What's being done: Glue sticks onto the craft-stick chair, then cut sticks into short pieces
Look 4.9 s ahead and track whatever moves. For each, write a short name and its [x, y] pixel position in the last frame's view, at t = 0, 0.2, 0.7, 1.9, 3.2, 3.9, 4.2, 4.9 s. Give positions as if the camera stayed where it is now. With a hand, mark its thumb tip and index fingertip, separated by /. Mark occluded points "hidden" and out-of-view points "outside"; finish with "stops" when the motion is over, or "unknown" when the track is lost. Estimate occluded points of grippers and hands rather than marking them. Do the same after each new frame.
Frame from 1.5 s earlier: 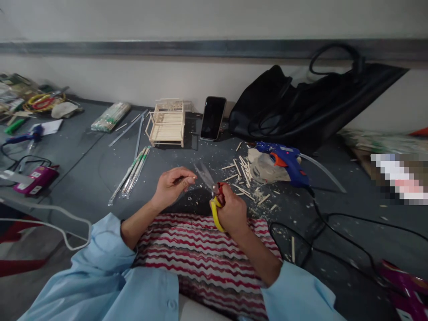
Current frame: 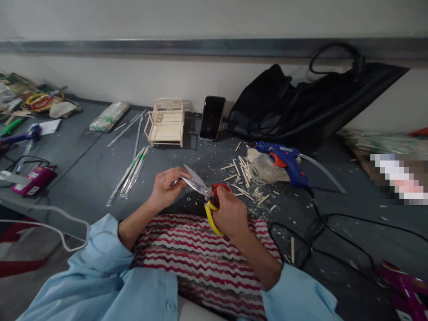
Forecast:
scissors with red and yellow handles: [209, 193] [209, 194] [217, 189] [218, 187] [219, 188] [212, 192] stops
left hand: [189, 179]/[192, 180] [188, 179]/[191, 180] [191, 178]/[192, 178] [200, 184]/[203, 181] [199, 187]/[203, 186] [190, 174]/[189, 171] [194, 179]/[190, 174] [195, 180]/[187, 169]

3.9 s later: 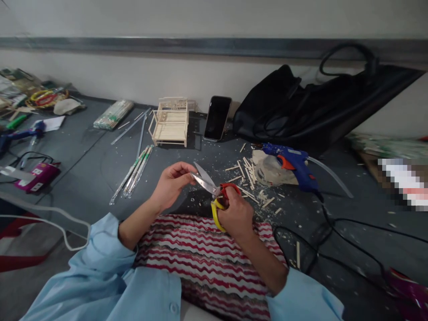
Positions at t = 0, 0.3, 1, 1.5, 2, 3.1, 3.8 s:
scissors with red and yellow handles: [217, 193] [216, 193] [215, 193] [215, 195] [221, 192] [214, 195] [224, 188]
left hand: [196, 175]/[195, 172] [200, 180]/[196, 174] [200, 181]/[193, 170] [199, 180]/[190, 169] [196, 176]/[189, 166] [194, 175]/[191, 167] [198, 194]/[205, 196]

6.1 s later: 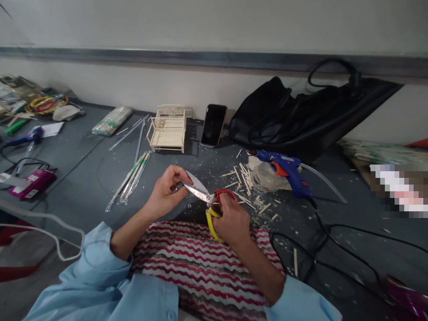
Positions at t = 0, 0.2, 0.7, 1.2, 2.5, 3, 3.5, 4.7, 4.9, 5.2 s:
scissors with red and yellow handles: [210, 200] [210, 200] [210, 199] [212, 201] [211, 200] [211, 200] [224, 196] [202, 222] [202, 222] [205, 217]
left hand: [192, 186]/[186, 180] [192, 185]/[184, 176] [192, 189]/[183, 174] [193, 186]/[184, 173] [193, 188]/[187, 174] [192, 185]/[188, 163] [189, 184]/[190, 168] [245, 189]/[244, 191] [244, 194]/[244, 196] [244, 190]/[245, 192]
right hand: [216, 206]/[217, 203] [215, 205]/[217, 203] [217, 206]/[218, 202] [217, 207]/[217, 205] [216, 204]/[218, 202] [216, 205]/[217, 206] [220, 201]/[223, 200] [212, 222]/[212, 222] [212, 219]/[213, 222] [214, 217]/[214, 219]

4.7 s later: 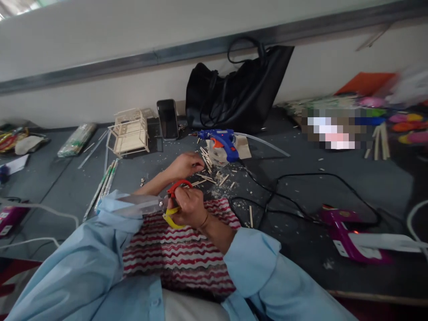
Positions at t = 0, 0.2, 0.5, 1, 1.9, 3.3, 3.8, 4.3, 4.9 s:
scissors with red and yellow handles: [163, 203] [163, 204] [166, 199] [182, 182] [179, 192] [178, 195] [178, 195] stops
thin wooden stick: hidden hidden [205, 165] [147, 165] [154, 176] [154, 178] [156, 179] [162, 171] [157, 175]
left hand: [203, 167]/[204, 168] [207, 172]/[208, 174] [203, 168]/[205, 169] [145, 166]/[144, 152] [148, 179]/[159, 156] [150, 181]/[162, 169] [152, 181]/[161, 169] [158, 176]/[159, 172] [154, 178]/[159, 181]
right hand: [172, 201]/[173, 201] [172, 199]/[174, 201] [174, 197]/[175, 198] [179, 188]/[183, 183] [174, 197]/[174, 192] [170, 205]/[167, 197] [172, 203]/[170, 199] [177, 197]/[173, 188] [176, 199]/[173, 191]

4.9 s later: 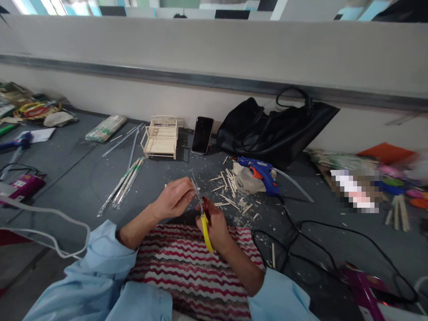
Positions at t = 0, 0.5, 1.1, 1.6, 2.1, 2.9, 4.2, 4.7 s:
scissors with red and yellow handles: [203, 210] [201, 209] [201, 210] [202, 208] [200, 208] [198, 209] [197, 201] [198, 196]
thin wooden stick: [196, 191] [196, 189] [195, 190] [197, 187] [195, 190] [191, 185] [190, 181] [190, 178]
left hand: [193, 193]/[196, 197] [194, 191]/[195, 196] [193, 191]/[193, 197] [194, 190]/[193, 196] [193, 192]/[199, 189] [192, 180]/[194, 181] [190, 175]/[193, 175] [191, 173]/[192, 175]

